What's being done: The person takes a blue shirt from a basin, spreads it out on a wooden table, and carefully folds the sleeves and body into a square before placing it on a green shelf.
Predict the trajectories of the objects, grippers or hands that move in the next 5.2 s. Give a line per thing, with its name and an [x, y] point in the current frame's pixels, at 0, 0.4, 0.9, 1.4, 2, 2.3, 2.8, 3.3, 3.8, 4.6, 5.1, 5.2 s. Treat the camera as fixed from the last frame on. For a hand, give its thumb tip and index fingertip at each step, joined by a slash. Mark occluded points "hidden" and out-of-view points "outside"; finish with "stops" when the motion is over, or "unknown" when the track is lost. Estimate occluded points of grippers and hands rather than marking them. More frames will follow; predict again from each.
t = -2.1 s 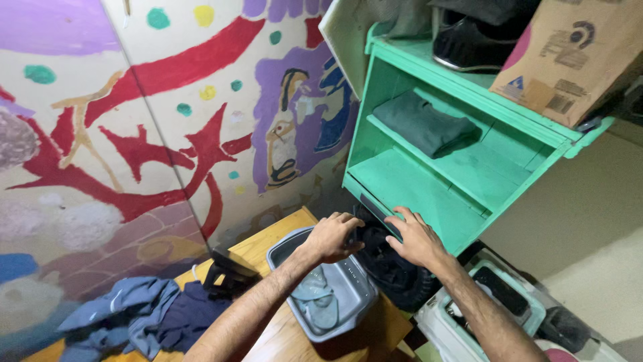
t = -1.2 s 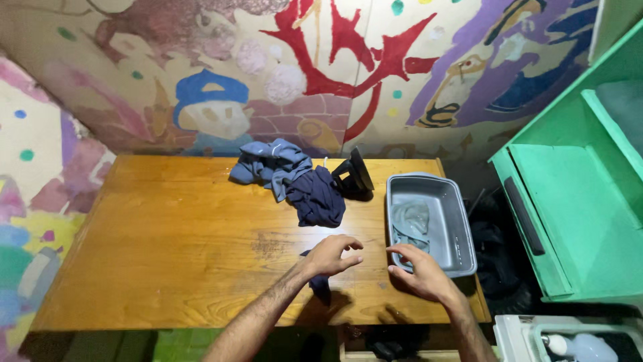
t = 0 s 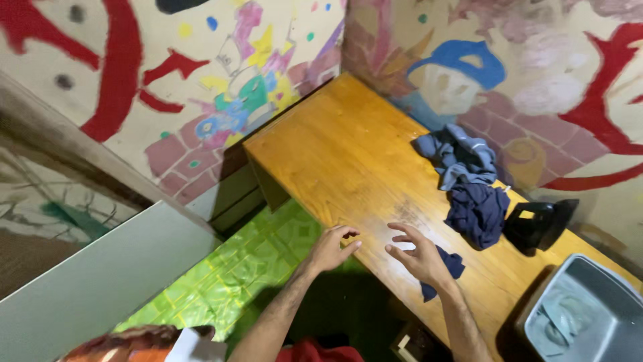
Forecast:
blue shirt: [457, 156] [457, 156] [457, 156] [457, 156] [457, 156] [457, 156] [464, 154] [469, 123] [470, 131] [472, 178] [417, 189] [415, 188]
left hand: [360, 243]/[357, 233] [293, 262]/[290, 252] [294, 271]/[289, 261] [358, 261]/[352, 252] [402, 222]/[400, 217] [404, 203]/[402, 200] [388, 180]/[388, 175] [417, 161]/[414, 142] [439, 158]/[451, 131] [410, 177]/[420, 175] [409, 174]/[402, 168] [407, 173]/[401, 158]
right hand: [387, 247]/[390, 226] [313, 263]/[313, 236] [312, 270]/[305, 243] [380, 253]/[372, 228] [433, 203]/[438, 188] [437, 182]/[446, 173] [438, 162]/[440, 162] [450, 137]/[447, 135] [478, 145]/[477, 141] [552, 204]/[554, 194] [453, 214]/[463, 206] [439, 207]/[445, 198]

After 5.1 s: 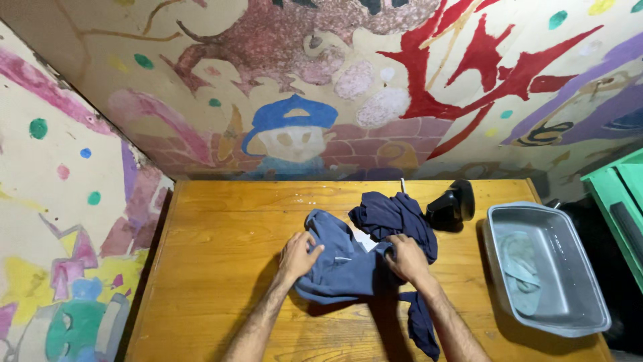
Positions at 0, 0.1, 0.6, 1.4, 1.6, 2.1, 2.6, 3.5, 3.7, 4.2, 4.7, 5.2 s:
blue shirt: [344, 266] [340, 265] [348, 269] [377, 263] [355, 279] [337, 250] [338, 267] [332, 266] [337, 265] [328, 258] [320, 259] [318, 261]
left hand: [324, 249]/[312, 244] [320, 246]/[302, 232] [321, 250]/[318, 249] [330, 233]/[322, 212] [328, 225]/[355, 234] [308, 224]/[299, 190] [346, 281]/[333, 251] [308, 238]/[310, 209] [302, 224]/[302, 216] [261, 203]/[259, 201] [255, 210]/[251, 207] [278, 221]/[266, 219]
right hand: [387, 254]/[388, 239] [371, 256]/[369, 241] [341, 254]/[347, 242] [389, 264]/[390, 255] [376, 256]/[378, 256] [369, 266]/[359, 257] [334, 218]/[323, 234] [347, 238]/[329, 229] [354, 231]/[338, 226] [344, 205]/[347, 210] [337, 219]/[338, 220] [336, 218]/[331, 214]

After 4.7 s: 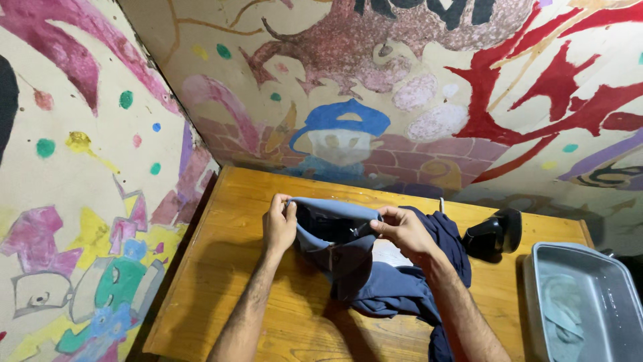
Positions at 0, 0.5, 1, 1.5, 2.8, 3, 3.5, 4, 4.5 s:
blue shirt: [354, 256] [353, 257] [358, 267] [341, 257] [341, 257] [344, 266] [351, 267] [350, 250] [363, 256]
left hand: [294, 202]/[290, 199] [316, 215]/[305, 212] [353, 245]/[340, 247] [312, 211]/[318, 217] [325, 185]/[330, 195] [342, 202]/[347, 207] [355, 219]/[360, 229] [325, 189]/[322, 202] [347, 224]/[330, 224]
right hand: [372, 223]/[372, 224] [371, 221]/[366, 217] [370, 219]/[376, 208] [345, 260]/[342, 237] [344, 256]/[343, 255] [353, 232]/[357, 223] [358, 248]/[348, 234] [380, 214]/[384, 216] [395, 197]/[379, 207]

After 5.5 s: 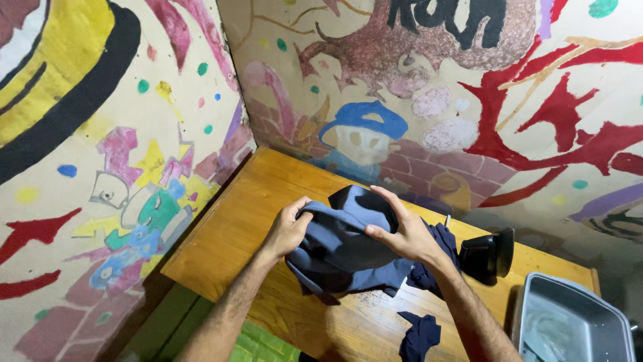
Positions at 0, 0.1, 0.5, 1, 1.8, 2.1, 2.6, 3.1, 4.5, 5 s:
blue shirt: [347, 246] [341, 249] [340, 264] [329, 244] [268, 263] [292, 259] [306, 239] [309, 233] [308, 222] [299, 225]
left hand: [313, 211]/[318, 211] [315, 214]/[323, 212] [308, 253]/[305, 231] [273, 229]/[277, 218] [252, 223]/[270, 225] [272, 207]/[273, 197] [290, 184]/[283, 173] [288, 214]/[285, 201] [266, 270]/[256, 268] [230, 272]/[228, 272]
right hand: [366, 232]/[373, 188] [365, 248]/[363, 199] [373, 235]/[377, 232] [360, 207]/[346, 203] [317, 212]/[321, 223] [342, 202]/[349, 213] [344, 180]/[354, 183] [324, 197]/[325, 190] [251, 243]/[266, 243] [253, 223]/[253, 226]

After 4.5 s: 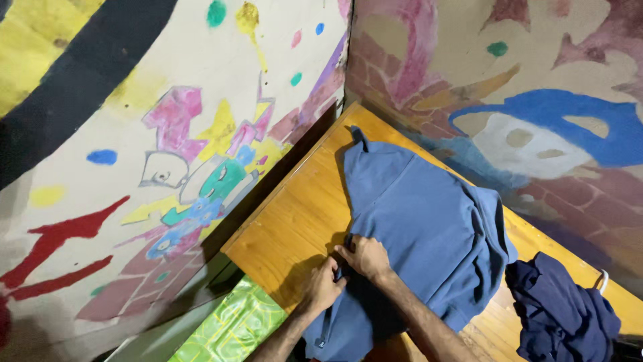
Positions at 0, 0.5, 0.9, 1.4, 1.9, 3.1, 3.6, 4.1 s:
blue shirt: [417, 241] [403, 240] [392, 242] [391, 242] [390, 246] [395, 226] [401, 244] [408, 249]
left hand: [347, 279]/[335, 270] [306, 269]/[301, 263] [264, 265]/[250, 253] [300, 277]/[288, 264] [348, 220]/[340, 204] [372, 135]/[380, 134] [431, 241]/[443, 243] [443, 247]/[449, 236]
right hand: [339, 247]/[355, 249] [343, 214]/[340, 215] [334, 207]/[336, 206] [315, 245]/[315, 228] [385, 206]/[385, 195] [403, 186]/[409, 170] [425, 175]/[434, 160] [458, 192]/[461, 191]

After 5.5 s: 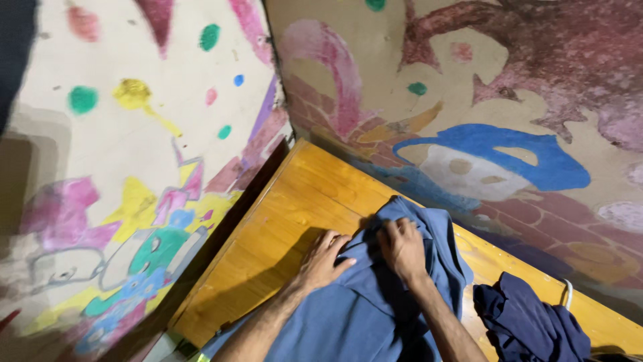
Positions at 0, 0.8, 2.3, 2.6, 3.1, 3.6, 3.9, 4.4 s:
blue shirt: [362, 297] [358, 300] [353, 294] [349, 301] [346, 302] [339, 307] [351, 308] [367, 296]
left hand: [353, 260]/[349, 237] [256, 319]/[245, 306] [233, 342]/[227, 343] [209, 320]/[195, 320] [241, 347]/[230, 332] [319, 314]/[301, 281] [348, 302]/[331, 266] [374, 287]/[374, 249]
right hand: [380, 234]/[386, 226] [308, 284]/[300, 271] [293, 289]/[288, 282] [284, 279]/[278, 265] [303, 287]/[291, 280] [367, 255]/[372, 236] [384, 264]/[393, 236] [425, 268]/[443, 247]

